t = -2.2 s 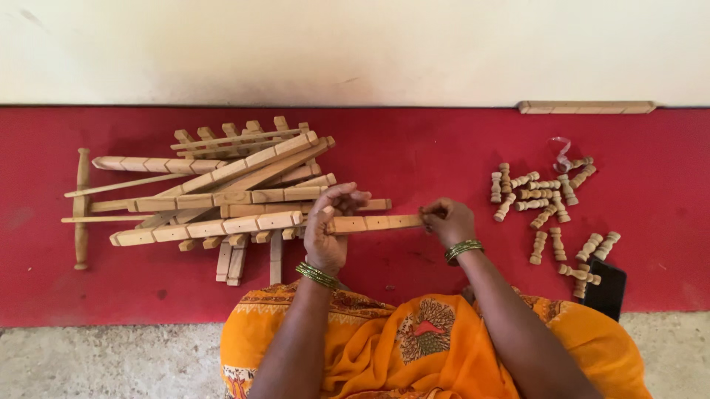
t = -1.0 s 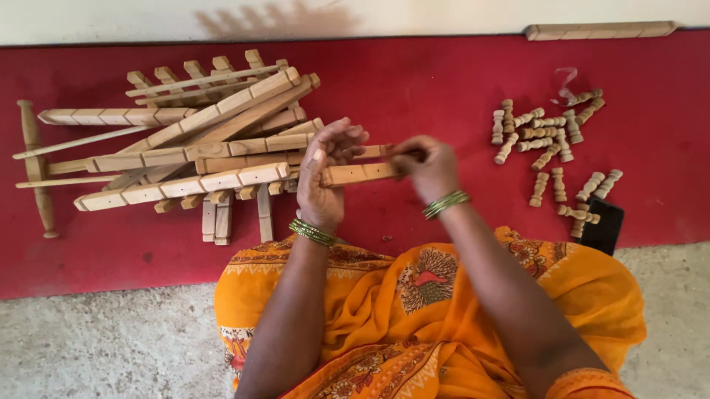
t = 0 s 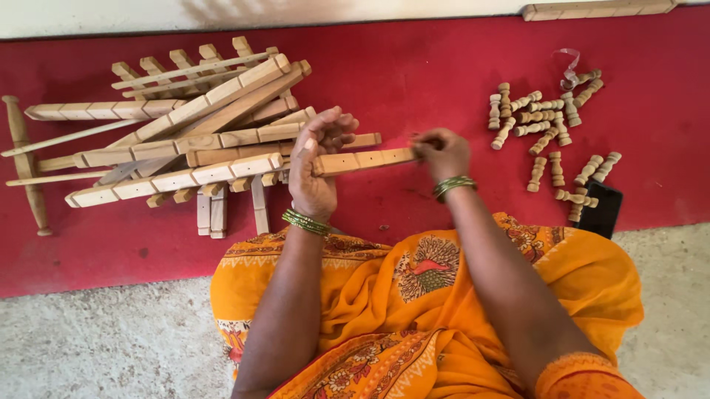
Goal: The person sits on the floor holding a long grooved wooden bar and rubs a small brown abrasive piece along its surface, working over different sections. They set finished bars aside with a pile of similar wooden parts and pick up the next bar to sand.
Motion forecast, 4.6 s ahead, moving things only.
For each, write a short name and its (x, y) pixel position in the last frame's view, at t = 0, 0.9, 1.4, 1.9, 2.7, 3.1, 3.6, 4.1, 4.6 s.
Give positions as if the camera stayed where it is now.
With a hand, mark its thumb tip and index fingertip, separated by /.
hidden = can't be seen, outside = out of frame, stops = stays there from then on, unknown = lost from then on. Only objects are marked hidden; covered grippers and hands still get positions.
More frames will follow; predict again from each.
long grooved wooden bar: (372, 158) (371, 158) (385, 154) (377, 156) (390, 154) (421, 139) stops
small brown abrasive piece: (418, 149) (434, 143) (322, 149) (434, 139) (323, 151) (387, 186) (398, 193) (409, 201) (431, 195)
left hand: (307, 142)/(334, 114) (293, 138)/(329, 130) (295, 145)/(329, 140) (309, 145)/(342, 144) (296, 146)/(324, 139) (335, 146)/(356, 143) (362, 182)/(357, 148) (345, 177)/(351, 141) (359, 176)/(353, 148)
right hand: (416, 139)/(417, 138) (437, 146)/(436, 139) (332, 165)/(328, 162) (436, 141)/(434, 135) (330, 169)/(327, 164) (383, 176)/(384, 181) (385, 211)/(376, 184) (411, 205)/(407, 205) (436, 193)/(427, 186)

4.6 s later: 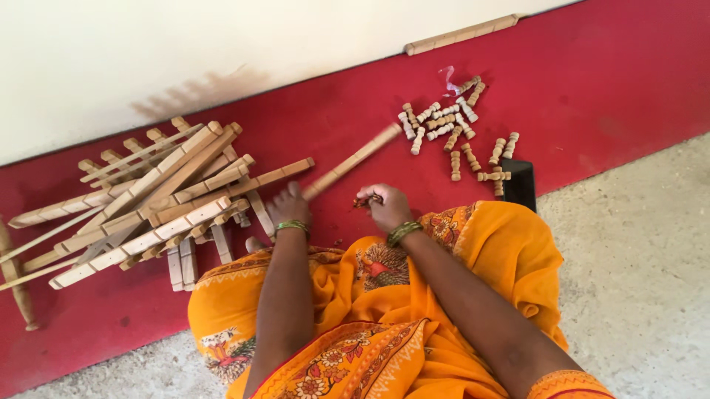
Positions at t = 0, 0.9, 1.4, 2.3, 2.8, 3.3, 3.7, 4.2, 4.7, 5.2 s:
long grooved wooden bar: (351, 162) (360, 180) (363, 177) (364, 180) (345, 125) (342, 163) (343, 140) (360, 126) (366, 125) (370, 128)
small brown abrasive piece: (364, 202) (386, 188) (368, 190) (361, 130) (374, 118) (348, 158) (347, 140) (363, 129) (368, 130) (371, 134)
left hand: (305, 205)/(295, 183) (338, 224)/(326, 210) (367, 213)/(371, 216) (354, 203)/(366, 198) (351, 159)/(342, 133) (332, 154)/(340, 151) (335, 137)/(349, 109) (356, 124)/(374, 89) (361, 123)/(382, 87) (367, 126)/(388, 93)
right hand: (368, 199)/(358, 195) (388, 182)/(374, 176) (372, 192)/(370, 182) (357, 135)/(361, 134) (364, 117)/(362, 117) (349, 159)/(350, 148) (357, 154)/(354, 146) (373, 142)/(370, 131) (374, 150)/(373, 140) (379, 151)/(377, 146)

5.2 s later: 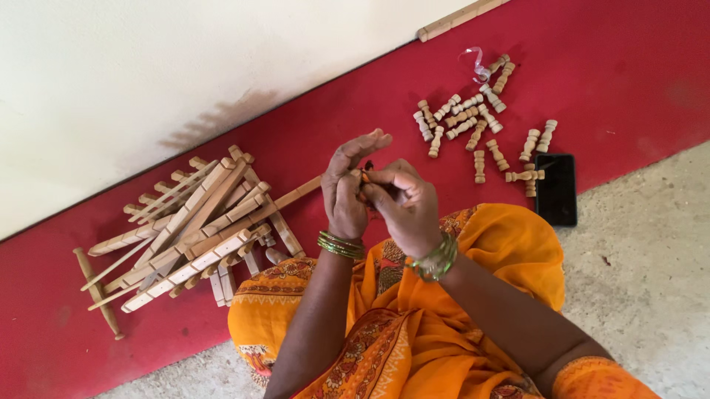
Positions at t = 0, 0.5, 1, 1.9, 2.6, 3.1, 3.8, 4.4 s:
long grooved wooden bar: (357, 180) (353, 180) (361, 183) (324, 199) (329, 206) (335, 208) (329, 208) (322, 210)
small brown abrasive piece: (365, 176) (364, 179) (396, 194) (374, 196) (373, 193) (380, 195) (339, 199) (297, 212)
left hand: (355, 178)/(372, 142) (349, 178)/(366, 141) (365, 175)/(367, 157) (346, 202)/(336, 189) (350, 209)/(343, 198) (352, 211)/(348, 199) (351, 211)/(348, 202) (353, 201)/(352, 198)
right hand: (374, 193)/(372, 188) (373, 190)/(370, 188) (397, 191)/(394, 188) (373, 204)/(371, 192) (376, 193)/(373, 186) (379, 191)/(378, 188) (345, 201)/(344, 198) (310, 219)/(310, 217)

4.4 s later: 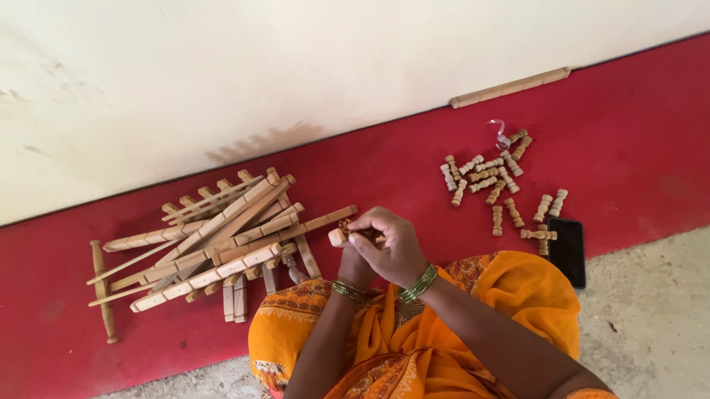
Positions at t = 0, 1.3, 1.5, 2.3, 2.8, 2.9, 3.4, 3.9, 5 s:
long grooved wooden bar: (353, 236) (374, 223) (380, 220) (373, 222) (365, 222) (357, 226) (348, 229) (354, 230) (361, 232)
small brown abrasive piece: (346, 227) (400, 236) (405, 237) (383, 222) (369, 231) (376, 235) (355, 230) (368, 231) (383, 239)
left hand: (383, 232)/(383, 229) (358, 213)/(354, 204) (358, 208)/(356, 199) (360, 214)/(360, 210) (343, 207)/(350, 214) (325, 200)/(338, 213) (322, 202)/(340, 199) (324, 205)/(342, 204) (327, 205)/(345, 209)
right hand: (358, 235)/(357, 233) (414, 246)/(408, 238) (411, 239)/(407, 240) (387, 218)/(380, 218) (373, 229)/(369, 229) (378, 234)/(374, 231) (357, 228)/(356, 228) (367, 227)/(365, 224) (385, 238)/(383, 236)

